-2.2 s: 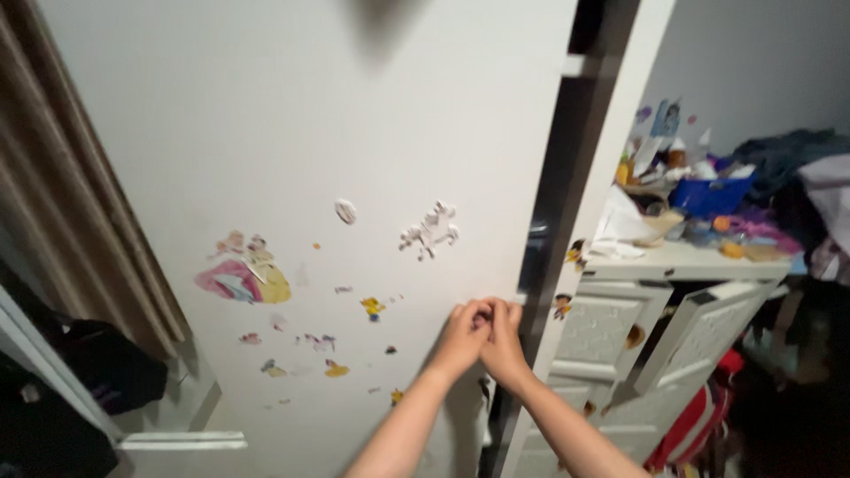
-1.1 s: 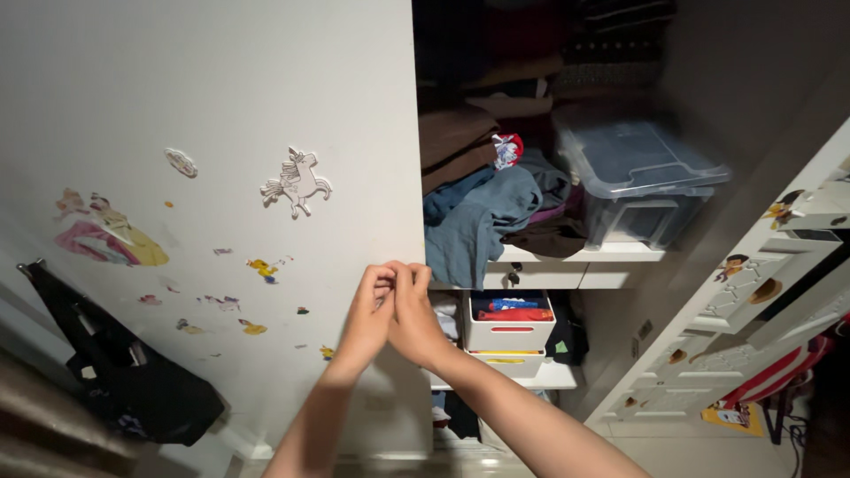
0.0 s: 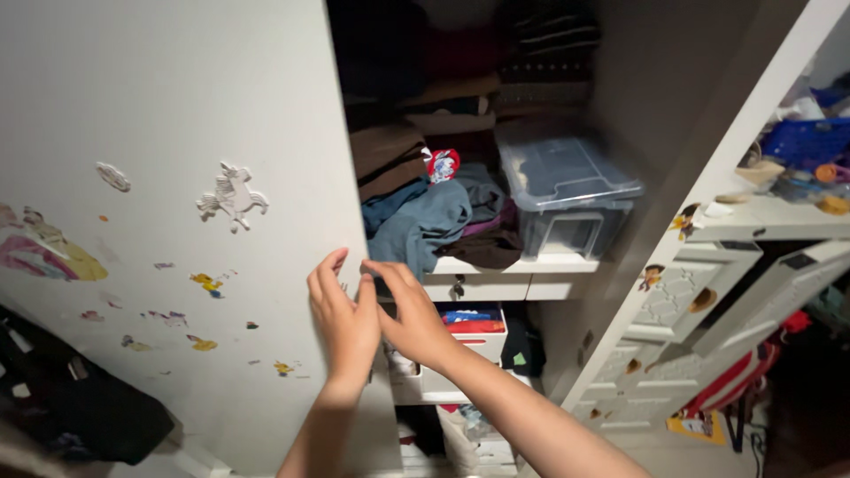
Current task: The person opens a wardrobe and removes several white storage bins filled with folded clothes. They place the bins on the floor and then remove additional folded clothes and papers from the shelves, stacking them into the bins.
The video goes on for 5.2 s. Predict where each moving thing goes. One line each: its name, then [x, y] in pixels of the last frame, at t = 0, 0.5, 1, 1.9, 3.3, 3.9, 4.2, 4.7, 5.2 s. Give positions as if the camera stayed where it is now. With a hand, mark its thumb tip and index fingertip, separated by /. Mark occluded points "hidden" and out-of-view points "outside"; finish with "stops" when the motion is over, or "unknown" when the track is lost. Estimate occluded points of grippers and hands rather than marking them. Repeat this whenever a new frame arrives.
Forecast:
left hand: [365, 278]/[343, 251] [440, 291]/[411, 266] [488, 296]/[477, 273] [483, 339]/[477, 321] [480, 341]/[476, 321] [470, 336]/[469, 315] [468, 341]/[468, 317] [409, 353]/[406, 330] [395, 356]/[392, 334]
right hand: [373, 306]/[367, 261] [462, 307]/[454, 265] [502, 309]/[498, 271] [499, 341]/[503, 311] [480, 335]/[485, 314] [472, 324]/[474, 307] [472, 326]/[476, 306] [459, 331]/[474, 298] [456, 333]/[476, 298]

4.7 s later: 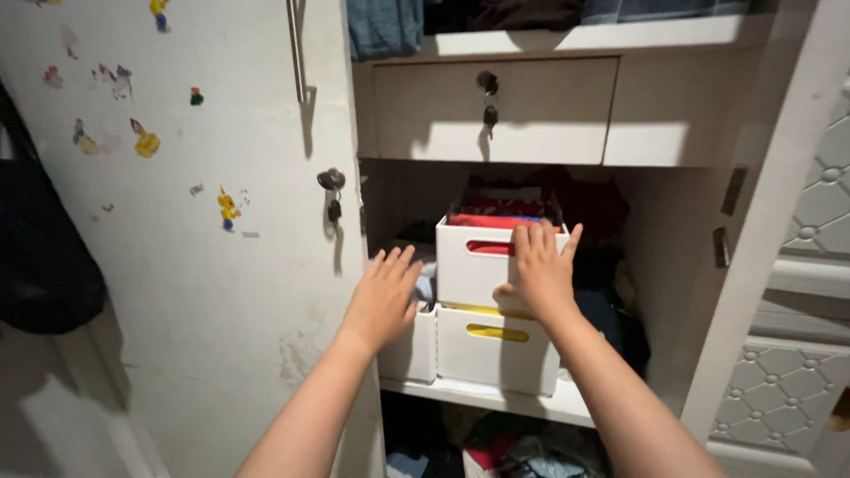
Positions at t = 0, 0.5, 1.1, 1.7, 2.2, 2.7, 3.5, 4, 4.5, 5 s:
white bin of red, blue and green clothes: [501, 246] [501, 246] [501, 246] [501, 246] [501, 246] [502, 247] [534, 290] [553, 294] [567, 304] [569, 302]
left hand: [415, 308]/[415, 264] [395, 313]/[394, 271] [411, 301]/[412, 284] [332, 235]/[334, 225] [393, 274]/[395, 260] [488, 319]/[499, 320] [484, 242]/[537, 276] [484, 212]/[480, 209] [493, 197]/[500, 184] [505, 178]/[502, 175]
right hand: [500, 294]/[525, 227] [496, 298]/[529, 230] [437, 266]/[461, 218] [353, 246]/[373, 185] [399, 277]/[400, 226] [484, 213]/[494, 241] [607, 265]/[610, 302] [668, 309]/[676, 336] [662, 345]/[671, 350] [732, 361]/[738, 361]

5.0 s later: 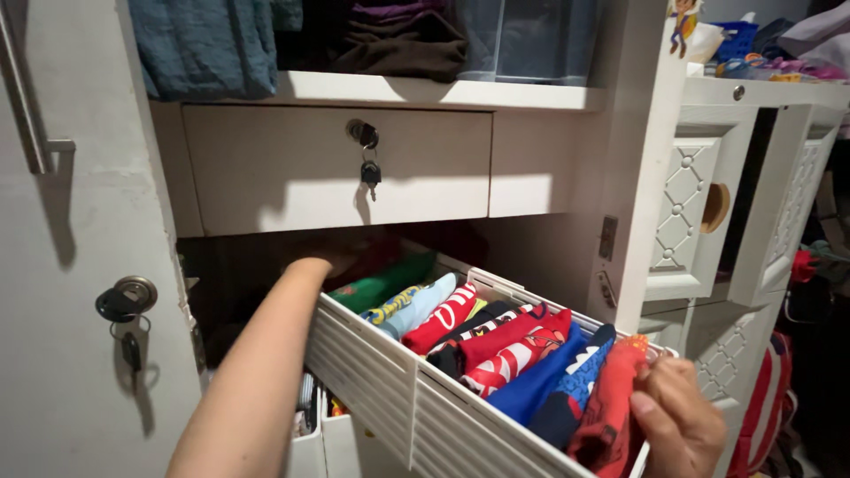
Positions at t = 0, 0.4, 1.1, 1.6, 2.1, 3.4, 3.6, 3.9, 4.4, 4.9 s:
white bin of red, blue and green clothes: [471, 372] [523, 413] outside outside outside outside outside outside outside hidden
white bin of yellow, navy and red clothes: [352, 438] [352, 438] [352, 438] [352, 438] [352, 438] [352, 438] [352, 438] [352, 438] [352, 438] [395, 404]
left hand: [369, 243]/[363, 240] [365, 303]/[336, 306] outside outside outside outside outside outside [407, 469]/[392, 439] outside/[370, 469]
right hand: [638, 401]/[639, 398] [799, 438]/[775, 419] outside outside outside outside outside outside [395, 459]/[402, 434] [366, 460]/[395, 439]

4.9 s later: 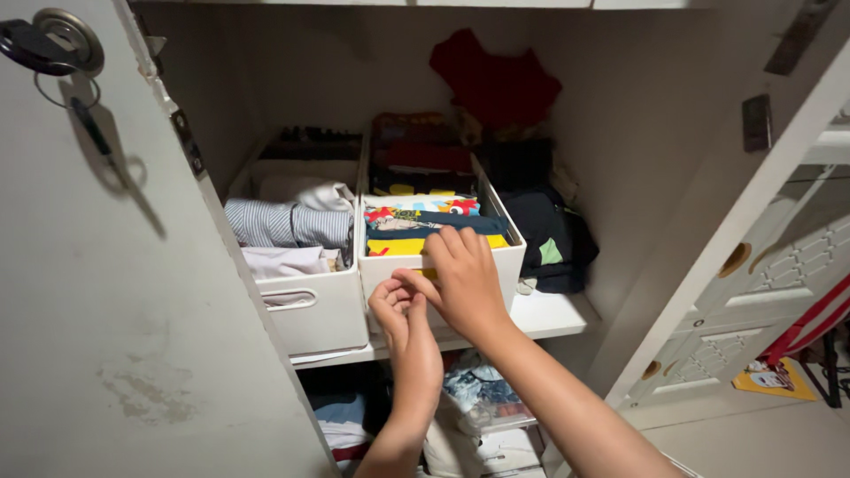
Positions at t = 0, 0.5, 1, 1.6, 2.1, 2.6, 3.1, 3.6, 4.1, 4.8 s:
white bin of yellow, navy and red clothes: [432, 226] [432, 222] [434, 233] [448, 211] [464, 218] [485, 259] [534, 308] [621, 365] [678, 388] [699, 414]
left hand: [418, 296]/[403, 281] [420, 287]/[408, 273] [420, 289]/[413, 274] [387, 309]/[392, 301] [375, 280]/[420, 247] [379, 312]/[434, 288] [396, 331]/[449, 308] [429, 358]/[483, 329] [480, 362]/[532, 352] [447, 309]/[496, 315]
right hand: [399, 273]/[431, 257] [398, 265]/[430, 259] [395, 276]/[440, 277] [410, 220]/[464, 229] [420, 229]/[480, 247] [460, 303]/[539, 338] [646, 446]/[692, 468] outside outside outside

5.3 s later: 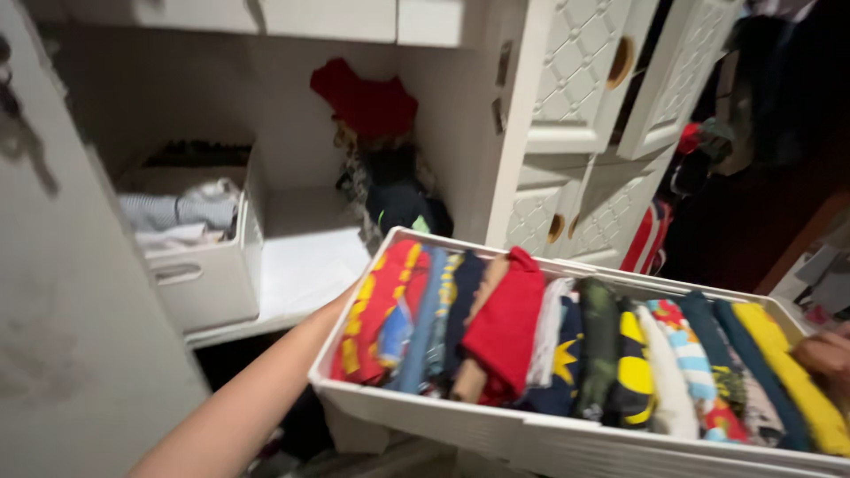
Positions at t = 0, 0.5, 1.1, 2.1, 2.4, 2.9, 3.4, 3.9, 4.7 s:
white bin of yellow, navy and red clothes: [571, 358] [627, 410] [660, 443] outside outside [623, 468] [603, 461] stops
left hand: [388, 252]/[431, 271] [462, 277]/[499, 305] [515, 319]/[547, 347] [497, 377]/[511, 397] [521, 384]/[492, 377] [551, 415]/[525, 380] [533, 393]/[516, 367] [384, 377]/[377, 362] [246, 352]/[227, 328]
right hand: [770, 388]/[776, 359] [822, 443]/[812, 429] outside outside outside outside/[714, 474] [590, 420]/[593, 409] [456, 394]/[460, 384] [251, 338]/[249, 323]

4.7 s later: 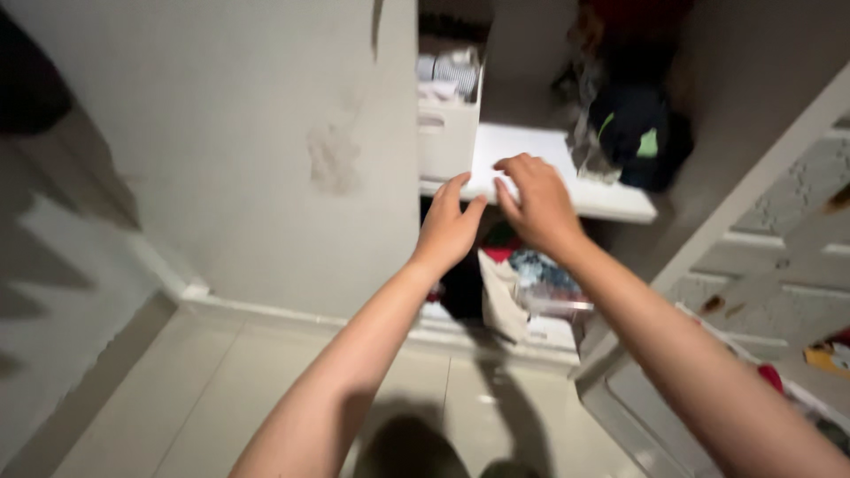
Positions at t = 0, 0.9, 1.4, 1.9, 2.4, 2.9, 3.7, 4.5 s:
white bin of pale and striped clothes: [449, 104] [448, 90] [498, 106] [502, 125] [501, 141] [496, 147] [534, 166] [728, 358]
left hand: [480, 196]/[465, 172] [436, 142]/[405, 142] [437, 136]/[440, 140] [474, 131]/[499, 136] [454, 116]/[446, 117] [446, 104]/[430, 85] [460, 124]/[457, 120] [689, 351]/[675, 348]
right hand: [496, 184]/[498, 171] [431, 119]/[447, 113] [547, 114]/[566, 96] [554, 151]/[567, 139] [565, 98]/[566, 101] [551, 109]/[553, 110] [592, 123]/[598, 117] outside

